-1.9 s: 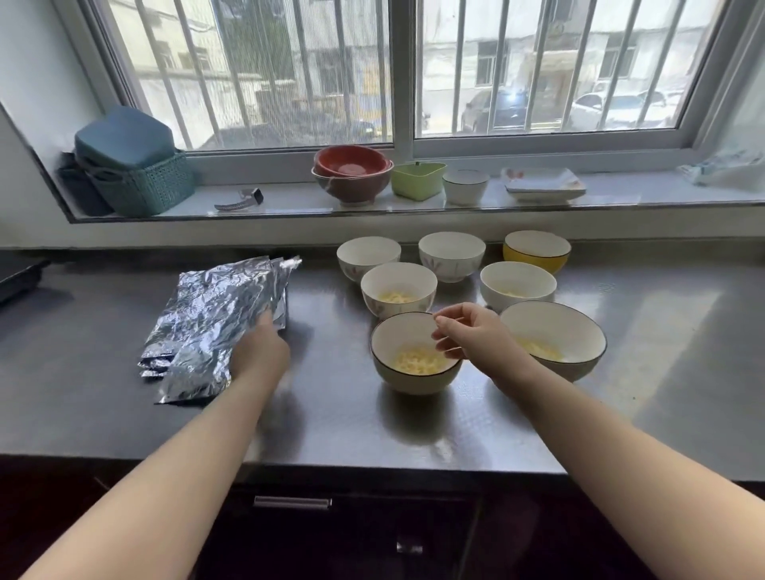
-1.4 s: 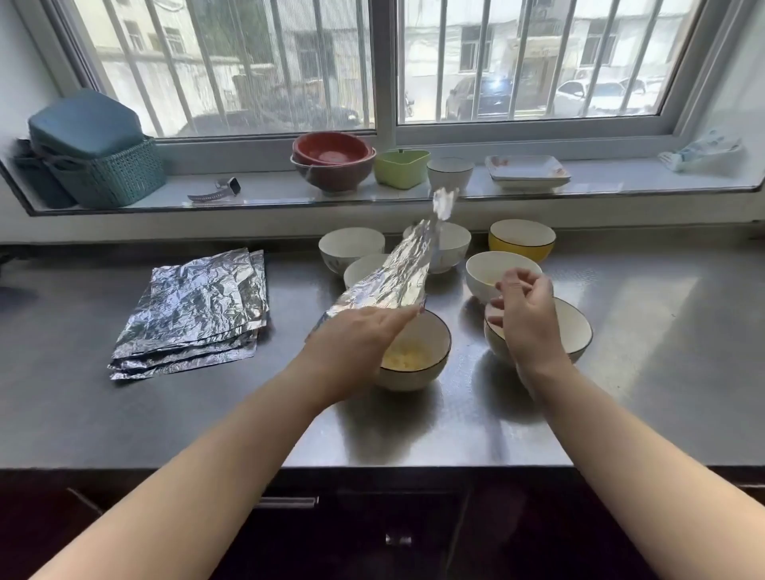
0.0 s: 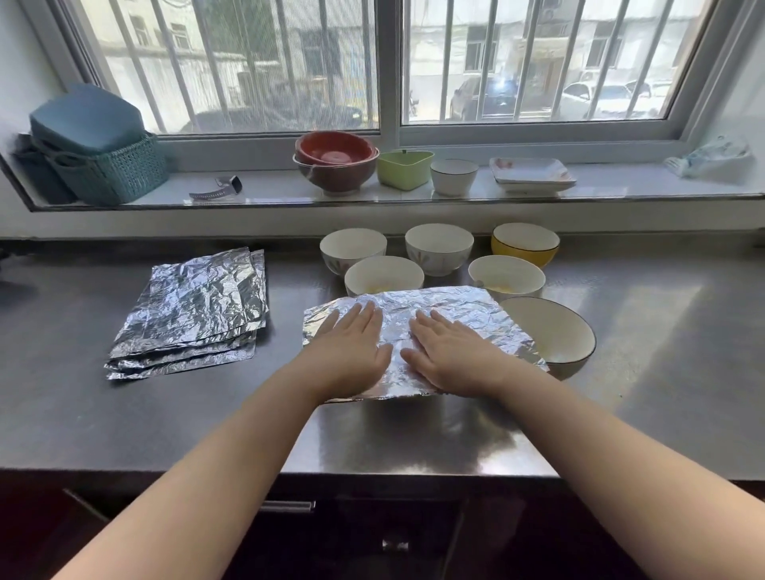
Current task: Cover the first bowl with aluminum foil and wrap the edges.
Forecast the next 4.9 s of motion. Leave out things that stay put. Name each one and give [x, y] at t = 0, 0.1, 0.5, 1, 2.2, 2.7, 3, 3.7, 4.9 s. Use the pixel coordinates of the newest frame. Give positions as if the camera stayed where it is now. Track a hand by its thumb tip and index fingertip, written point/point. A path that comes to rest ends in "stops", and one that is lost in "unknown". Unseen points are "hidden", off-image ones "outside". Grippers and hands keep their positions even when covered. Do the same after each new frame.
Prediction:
aluminum foil sheet: [416, 338] [414, 338] [412, 351] [406, 361] [396, 364] [393, 356] [393, 355] [392, 355] [395, 372]
left hand: [386, 339]/[378, 304] [396, 330]/[393, 296] [400, 339]/[398, 308] [394, 347]/[387, 314] [394, 412]/[393, 314] [381, 407]/[343, 314] [386, 418]/[343, 324] [388, 417]/[364, 331] [386, 325]/[394, 306]
right hand: [403, 347]/[411, 315] [405, 339]/[409, 309] [403, 336]/[408, 309] [395, 345]/[408, 313] [397, 411]/[404, 304] [406, 412]/[444, 315] [398, 418]/[447, 321] [398, 415]/[435, 325] [395, 326]/[387, 313]

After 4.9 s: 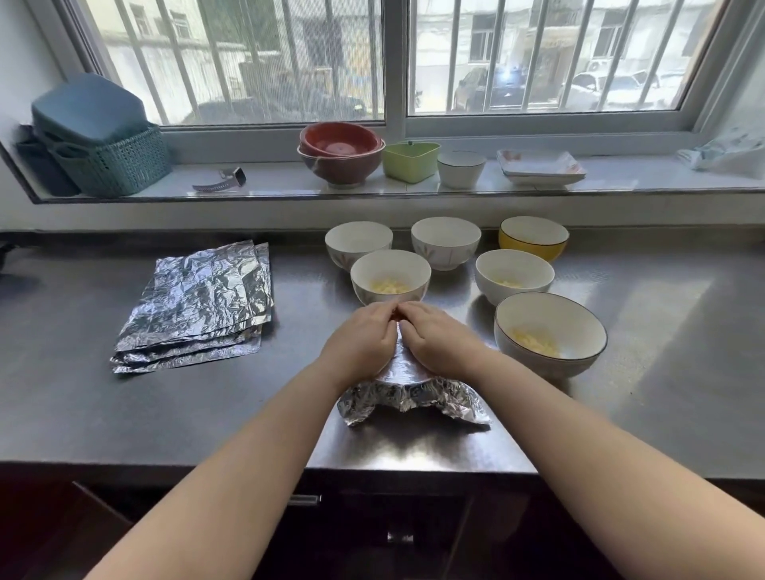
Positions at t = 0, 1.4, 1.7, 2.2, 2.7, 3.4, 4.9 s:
white bowl with dark rim: [403, 365] [413, 367] [416, 368] [416, 371] [419, 373] [420, 376] [430, 379]
aluminum foil sheet: [403, 367] [413, 365] [413, 366] [411, 371] [416, 374] [420, 373] [430, 377]
left hand: [393, 320]/[401, 301] [378, 326]/[392, 337] [377, 327]/[390, 338] [375, 326]/[394, 327] [374, 328]/[389, 339] [392, 324]/[388, 345] [398, 324]/[396, 347]
right hand: [402, 321]/[394, 308] [442, 324]/[421, 324] [411, 307]/[398, 287] [395, 311]/[396, 320] [394, 313]/[407, 331] [408, 317]/[430, 344] [428, 319]/[443, 348]

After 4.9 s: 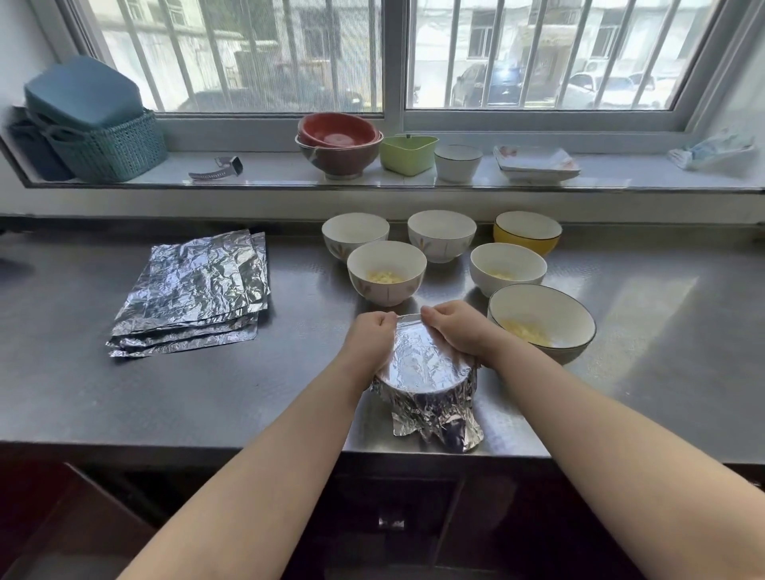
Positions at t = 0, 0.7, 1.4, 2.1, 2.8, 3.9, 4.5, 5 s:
left hand: [394, 312]/[392, 334] [390, 318]/[402, 343] [406, 309]/[414, 334] [407, 312]/[403, 336] [384, 334]/[399, 326] [405, 327]/[421, 330] [391, 332]/[411, 326] [405, 319]/[418, 322]
right hand: [424, 308]/[437, 336] [419, 308]/[432, 335] [426, 306]/[435, 338] [427, 305]/[435, 335] [436, 307]/[435, 327] [448, 313]/[438, 322] [443, 307]/[430, 313] [459, 338]/[460, 346]

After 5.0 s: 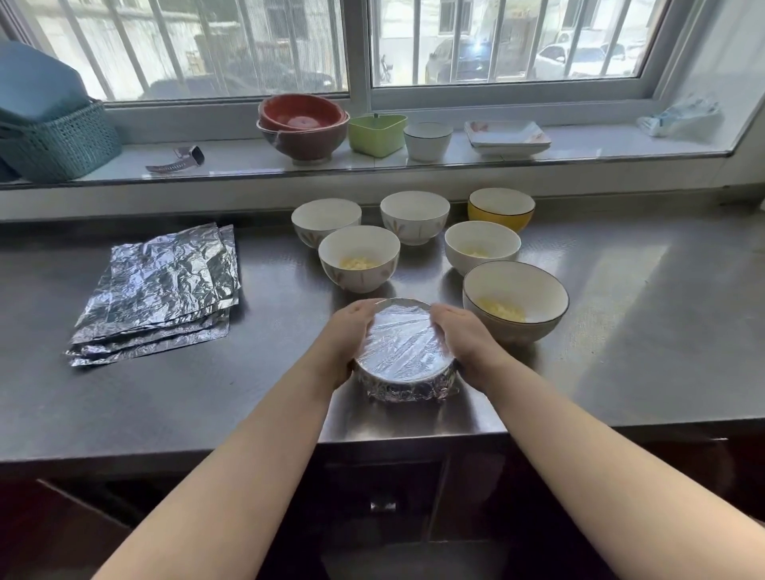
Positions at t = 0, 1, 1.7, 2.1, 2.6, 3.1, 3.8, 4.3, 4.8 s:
aluminum foil sheet: [404, 346] [407, 345] [416, 345] [414, 343] [413, 343] [415, 343] [410, 343] [422, 347] [422, 342]
left hand: [379, 305]/[392, 307] [373, 311]/[392, 303] [415, 376]/[404, 320] [418, 402]/[394, 314] [419, 402]/[396, 312] [427, 406]/[394, 297] [423, 402]/[374, 298] [435, 330]/[419, 286] [432, 324]/[414, 295]
right hand: [435, 320]/[436, 328] [424, 301]/[407, 301] [422, 303]/[408, 311] [420, 300]/[409, 321] [434, 304]/[411, 323] [444, 286]/[428, 311] [450, 320]/[427, 325] [456, 313]/[430, 324] [450, 321]/[423, 326]

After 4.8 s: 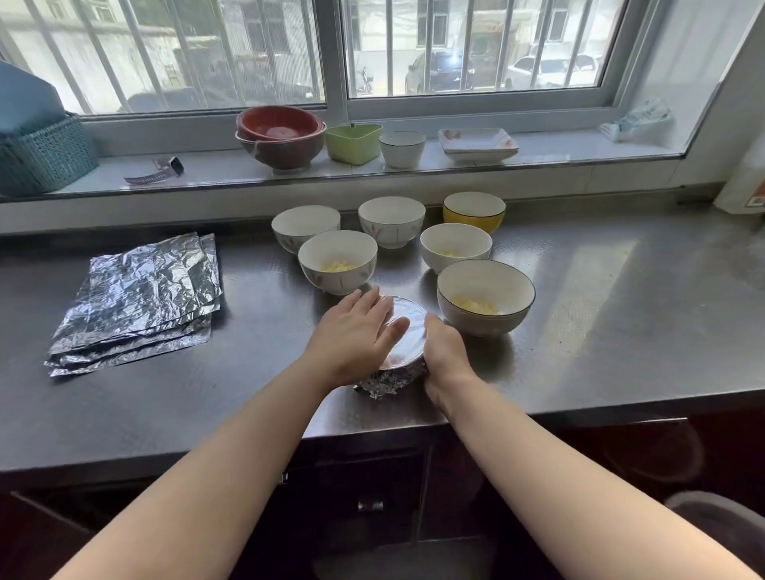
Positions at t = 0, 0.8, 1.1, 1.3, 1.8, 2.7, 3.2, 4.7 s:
white bowl with dark rim: [394, 343] [393, 340] [391, 338] [383, 339] [380, 338] [380, 335] stops
aluminum foil sheet: [399, 338] [397, 334] [395, 332] [383, 331] [380, 331] [380, 327] stops
left hand: [405, 318]/[390, 294] [387, 310]/[379, 292] [392, 310]/[375, 287] [365, 285]/[377, 276] [330, 306]/[364, 310] [344, 299]/[357, 290] [350, 307]/[368, 315] [392, 371]/[336, 286]
right hand: [425, 317]/[400, 322] [414, 334]/[436, 318] [411, 324]/[424, 311] [393, 360]/[422, 317] [383, 375]/[410, 313] [408, 307]/[426, 296] [418, 278]/[412, 290] [475, 298]/[473, 310]

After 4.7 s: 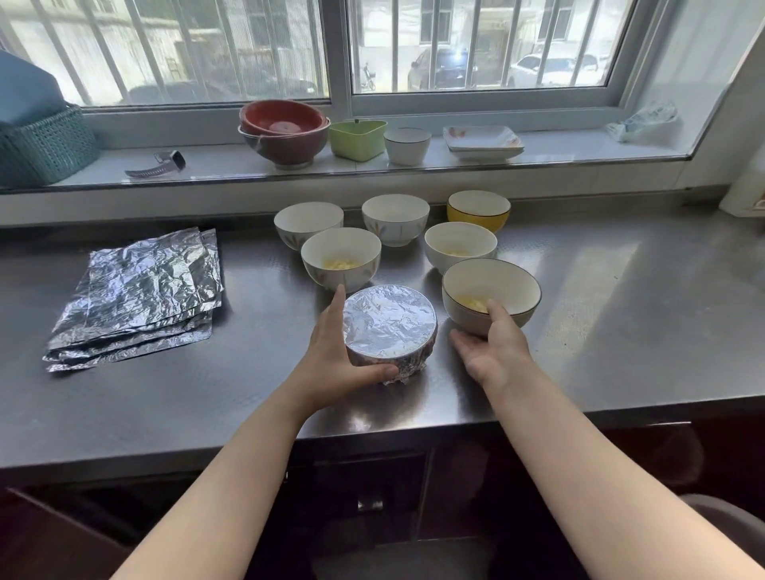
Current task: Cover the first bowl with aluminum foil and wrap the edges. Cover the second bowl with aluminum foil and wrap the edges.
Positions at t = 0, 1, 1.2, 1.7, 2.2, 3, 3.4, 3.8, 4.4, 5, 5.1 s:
white bowl with dark rim: [390, 331] [508, 300] [539, 290] [557, 281] stops
aluminum foil sheet: [390, 325] [509, 293] [540, 284] [557, 277] stops
large white bowl with dark rim: [491, 297] [640, 297] [683, 303] [670, 324] [530, 326] [398, 315] stops
aluminum foil sheet: [139, 288] [139, 288] [139, 288] [139, 288] [139, 288] [139, 288] [139, 288] [136, 283] [319, 186] [407, 273] [409, 280]
left hand: [396, 371]/[340, 284] [528, 329]/[481, 261] [559, 320]/[503, 248] [560, 295]/[506, 251] [450, 281]/[476, 292] [318, 302]/[328, 296] [210, 304]/[178, 280] [191, 284]/[190, 293] [354, 240]/[356, 238] [373, 310]/[401, 321] [373, 316]/[392, 330]
right hand: [480, 299]/[478, 310] [624, 301]/[609, 317] [662, 305]/[651, 322] [649, 332]/[636, 344] [525, 337]/[514, 348] [428, 304]/[444, 291] [311, 300]/[320, 275] [308, 294]/[317, 269] [418, 262]/[419, 236] [475, 304]/[447, 260] [473, 305]/[446, 277]

